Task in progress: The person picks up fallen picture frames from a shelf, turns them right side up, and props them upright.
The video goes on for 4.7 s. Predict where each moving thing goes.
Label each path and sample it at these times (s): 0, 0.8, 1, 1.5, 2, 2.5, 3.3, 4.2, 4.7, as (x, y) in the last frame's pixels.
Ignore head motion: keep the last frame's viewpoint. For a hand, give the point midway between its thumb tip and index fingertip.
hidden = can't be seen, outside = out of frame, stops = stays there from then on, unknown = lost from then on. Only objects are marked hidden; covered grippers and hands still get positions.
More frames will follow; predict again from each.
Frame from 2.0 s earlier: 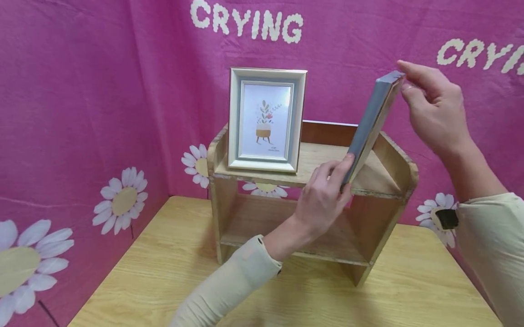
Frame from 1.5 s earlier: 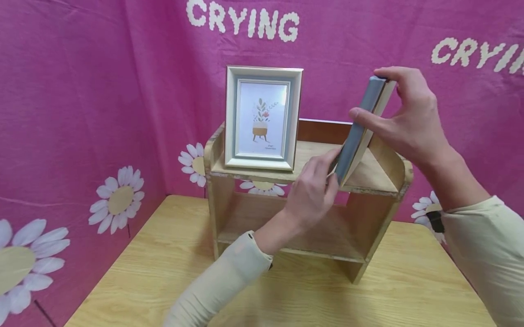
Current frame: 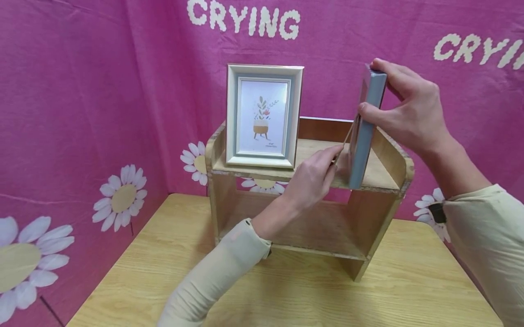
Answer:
left hand: (339, 156) (336, 159) (337, 160) (338, 160) (332, 158) (328, 155) (326, 152) stops
right hand: (366, 89) (363, 97) (366, 98) (374, 91) (368, 94) (361, 94) (356, 92) (346, 87) (350, 84)

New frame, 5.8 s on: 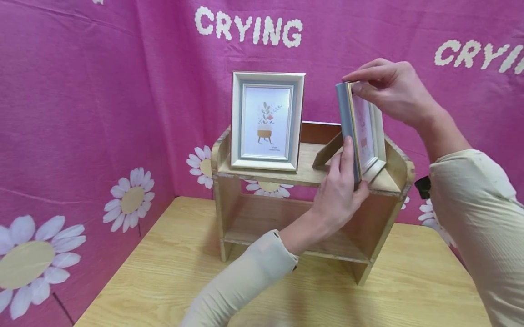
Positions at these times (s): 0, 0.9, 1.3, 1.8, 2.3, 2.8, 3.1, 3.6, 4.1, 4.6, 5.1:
silver picture frame with plant print: (363, 133) (358, 131) (358, 129) (358, 127) (358, 126) (358, 125) (357, 125) (354, 126) stops
left hand: (355, 160) (338, 155) (334, 153) (329, 151) (326, 149) (323, 148) (321, 147) (318, 146) stops
right hand: (347, 88) (345, 83) (351, 84) (361, 83) (370, 82) (376, 82) (378, 80) (377, 79) (374, 80) (378, 81) (378, 82)

